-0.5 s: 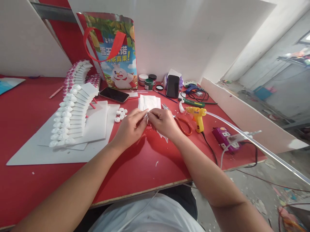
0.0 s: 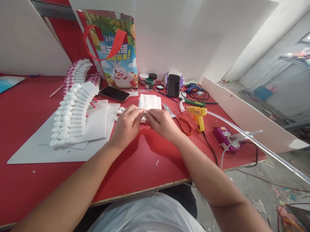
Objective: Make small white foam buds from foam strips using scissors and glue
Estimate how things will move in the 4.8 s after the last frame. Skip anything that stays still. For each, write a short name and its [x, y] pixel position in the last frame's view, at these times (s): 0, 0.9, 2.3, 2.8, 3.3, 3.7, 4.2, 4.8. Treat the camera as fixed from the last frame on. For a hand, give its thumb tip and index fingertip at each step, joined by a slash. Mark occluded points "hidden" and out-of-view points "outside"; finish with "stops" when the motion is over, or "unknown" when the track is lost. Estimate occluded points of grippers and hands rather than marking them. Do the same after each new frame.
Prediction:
white foam strip: [146, 113] [155, 128] [153, 126] [151, 125] [155, 123] [153, 125] stops
left hand: [144, 113]/[149, 113] [143, 112]/[145, 113] [143, 111]/[144, 111] [142, 111]/[142, 110] [147, 113]/[146, 113] [145, 113]/[146, 112] [143, 113]/[149, 109] [148, 114]/[146, 112]
right hand: [145, 114]/[150, 123] [144, 114]/[147, 117] [142, 114]/[148, 106] [143, 111]/[146, 111] [144, 112]/[143, 118] [144, 113]/[150, 117] stops

